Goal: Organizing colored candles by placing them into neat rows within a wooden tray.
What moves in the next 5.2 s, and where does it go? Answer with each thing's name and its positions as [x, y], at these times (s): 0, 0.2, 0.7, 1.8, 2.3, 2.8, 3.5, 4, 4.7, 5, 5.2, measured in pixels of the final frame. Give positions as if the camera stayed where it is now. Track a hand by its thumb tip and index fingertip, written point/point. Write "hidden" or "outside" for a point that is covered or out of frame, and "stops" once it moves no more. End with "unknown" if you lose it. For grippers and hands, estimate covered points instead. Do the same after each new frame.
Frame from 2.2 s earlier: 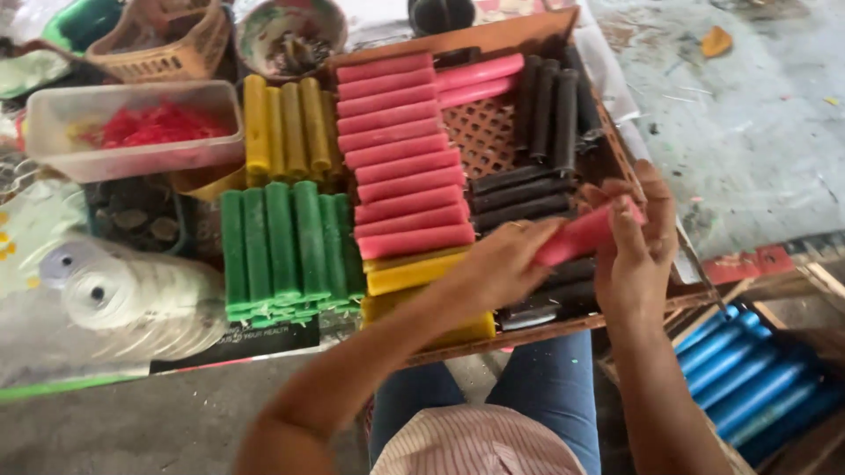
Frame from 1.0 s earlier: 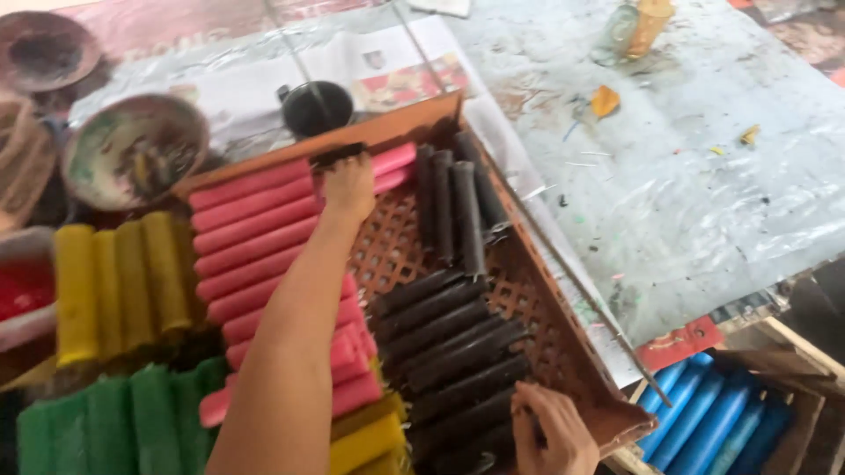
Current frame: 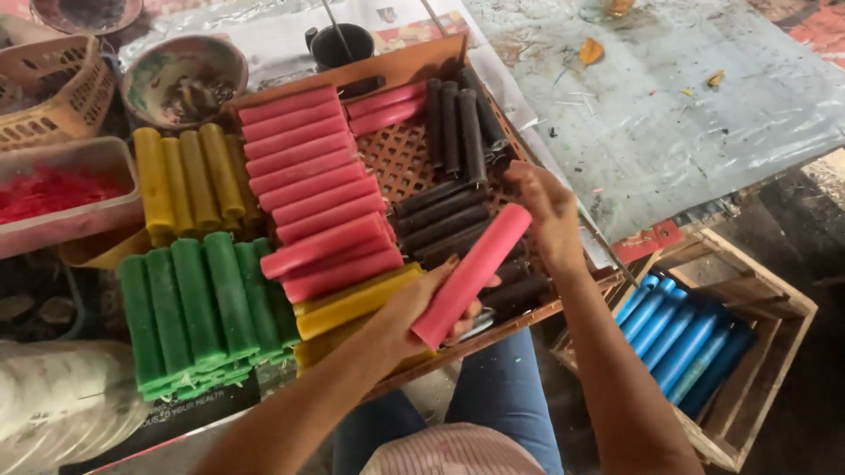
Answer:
pink candle: [471, 274] [485, 290] [567, 233] [316, 223] [321, 223] hidden hidden hidden [301, 222] stops
pink candle: [388, 116] [388, 116] [388, 116] [388, 116] [388, 116] [388, 116] [385, 101] [438, 160] [497, 233] [507, 237] [416, 239]
left hand: [461, 259]/[484, 286] [487, 246]/[508, 281] [481, 321]/[481, 275] [280, 241]/[249, 232] [293, 240]/[268, 232] [371, 133]/[377, 127] [376, 106]/[371, 89] [402, 159]/[420, 183] [502, 270]/[488, 218] [497, 292]/[488, 253] [398, 276]/[403, 240]
right hand: [530, 178]/[501, 169] [525, 184]/[511, 179] [620, 166]/[609, 174] [385, 179]/[381, 172] [351, 178]/[362, 173] [470, 239]/[470, 205] [553, 247]/[543, 248] [461, 247]/[452, 212] [517, 157]/[511, 166] [545, 158]/[533, 164] [474, 193]/[457, 181]

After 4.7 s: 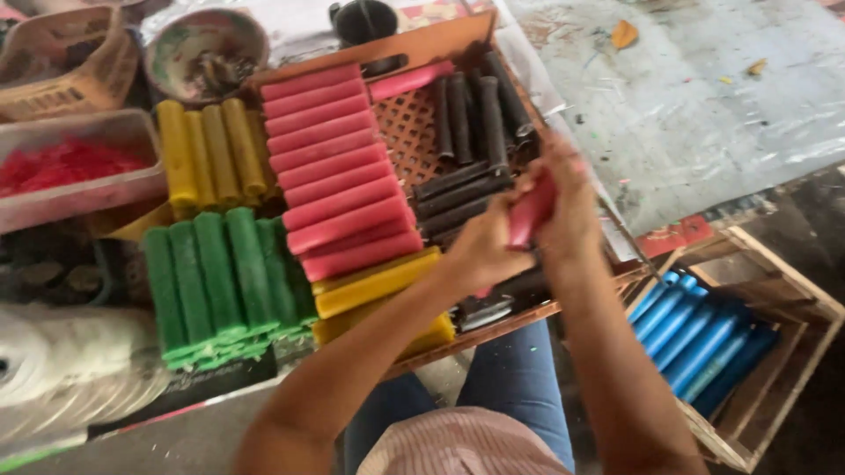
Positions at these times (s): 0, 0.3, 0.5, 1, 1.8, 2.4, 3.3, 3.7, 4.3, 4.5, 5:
pink candle: [527, 219] [537, 223] [445, 221] [351, 238] hidden hidden [339, 224] hidden hidden hidden hidden
pink candle: [409, 80] [409, 80] [409, 80] [409, 80] [417, 74] [437, 63] [493, 295] [370, 223] [365, 207] [362, 204] hidden
left hand: [528, 256]/[516, 203] [524, 279]/[515, 239] [423, 258]/[429, 222] [330, 261]/[325, 238] [401, 97]/[399, 79] [426, 66]/[427, 69] [471, 331]/[472, 276] [355, 250]/[364, 214] [377, 228]/[358, 182] [376, 233]/[357, 183] [478, 116]/[431, 105]
right hand: [553, 141]/[545, 151] [581, 143]/[568, 149] [505, 176]/[488, 163] [375, 233]/[385, 180] [532, 243]/[533, 224] [533, 243]/[531, 229] [534, 216]/[524, 212] [564, 248]/[557, 237] [540, 252]/[545, 237] [534, 253]/[539, 239] [535, 250]/[537, 235]

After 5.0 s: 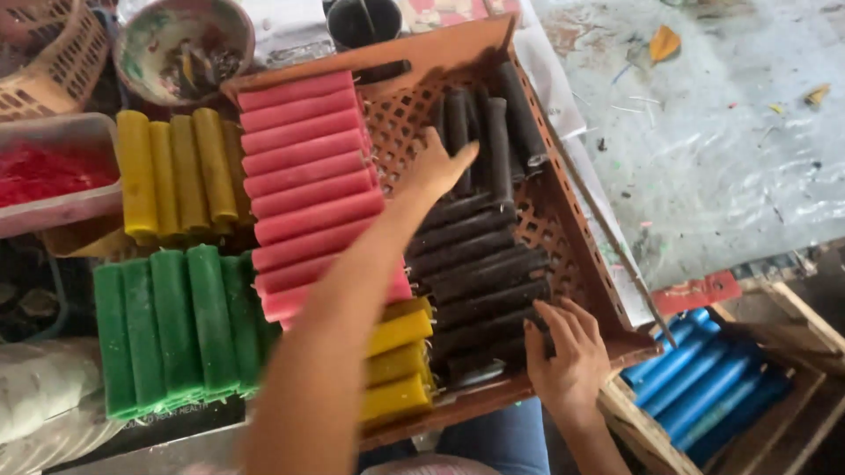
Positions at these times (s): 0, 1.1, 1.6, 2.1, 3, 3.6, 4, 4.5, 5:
stack of yellow candles: [392, 359] [392, 359] [392, 359] [392, 359] [392, 359] [392, 359] [392, 359] [392, 359] [366, 360]
left hand: [481, 153]/[430, 131] [428, 396]/[446, 384] [401, 465]/[388, 417] outside [192, 438]/[183, 421] outside/[320, 471] outside [272, 440]/[254, 391] [301, 399]/[272, 358]

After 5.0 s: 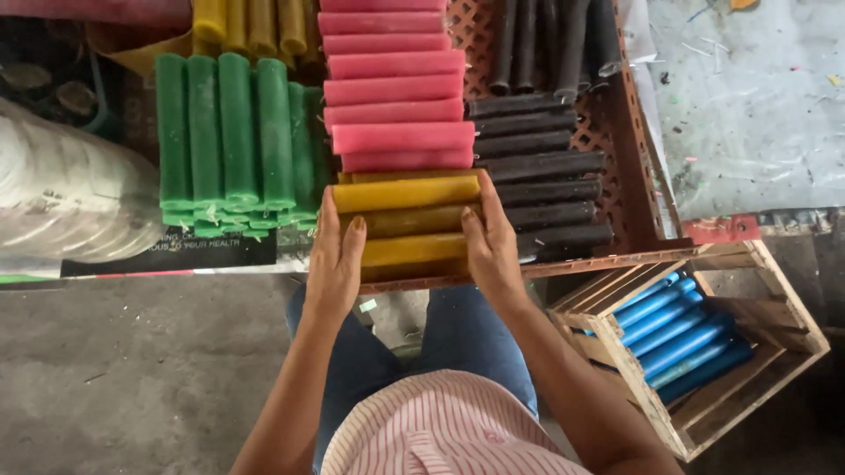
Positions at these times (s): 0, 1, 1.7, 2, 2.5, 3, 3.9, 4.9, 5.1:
left hand: [358, 227]/[326, 190] [310, 347]/[311, 324] [300, 351]/[300, 330] [288, 311]/[296, 284] [200, 229]/[279, 196] [172, 242]/[246, 218] [222, 237]/[298, 232] [159, 219]/[248, 212] [205, 245]/[257, 240]
right hand: [469, 212]/[483, 171] [402, 216]/[364, 201] [364, 104]/[357, 66] [282, 91]/[274, 63] [268, 77]/[270, 62] [266, 81]/[271, 54] [404, 157]/[402, 107] [506, 233]/[509, 206] [503, 235]/[505, 209]

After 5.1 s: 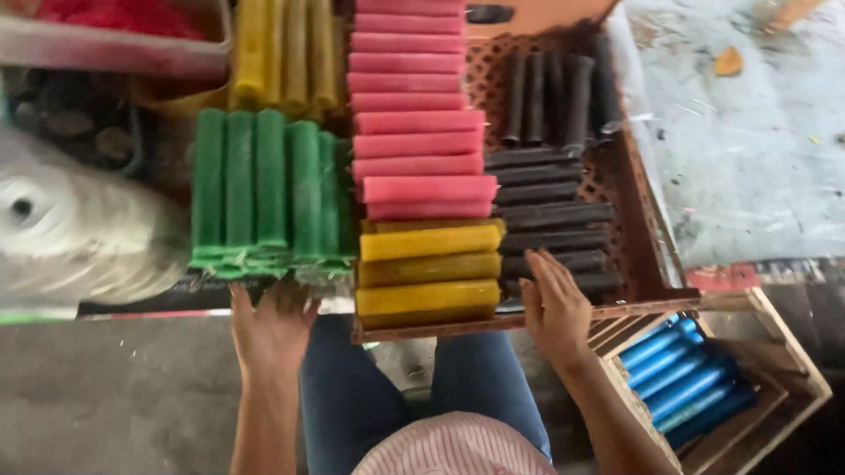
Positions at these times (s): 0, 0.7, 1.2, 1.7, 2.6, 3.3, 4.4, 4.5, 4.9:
black candle: [577, 104] [582, 91] [613, 89] [540, 189] [536, 195] stops
black candle: [605, 86] [605, 86] [605, 86] [605, 86] [603, 115] [549, 152] stops
black candle: [536, 98] [536, 98] [536, 98] [536, 98] [536, 98] [536, 83] [567, 167] [560, 208] [553, 220]
left hand: [235, 284]/[281, 279] [439, 328]/[402, 280] [452, 321]/[411, 273] [445, 314]/[415, 269] [448, 301]/[419, 258] stops
right hand: [526, 280]/[528, 256] [561, 127]/[591, 108] [616, 127]/[609, 111] [573, 178]/[553, 160] [623, 147]/[608, 125] [487, 113]/[527, 68] [599, 197]/[574, 156] [601, 222]/[567, 188] [578, 214]/[568, 180]

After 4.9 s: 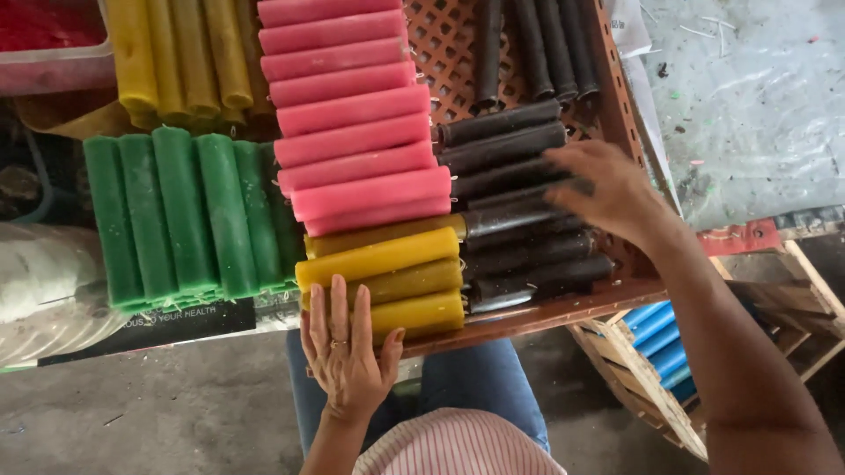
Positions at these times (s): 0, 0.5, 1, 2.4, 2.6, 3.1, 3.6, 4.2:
black candle: [520, 214] [499, 214] [490, 219] [511, 211] stops
pair of black candles: [544, 49] [544, 49] [544, 49] [544, 49] [544, 49] [544, 49] [517, 24] [463, 67]
left hand: [399, 333]/[365, 289] [291, 300]/[267, 265] [316, 282]/[290, 245] [395, 336]/[338, 300] stops
right hand: [550, 203]/[538, 160] [496, 230]/[487, 203] [472, 236]/[465, 209] [550, 162]/[529, 137] [534, 91]/[545, 99] [458, 121]/[452, 114] [502, 59]/[518, 21] [493, 75]/[461, 48]

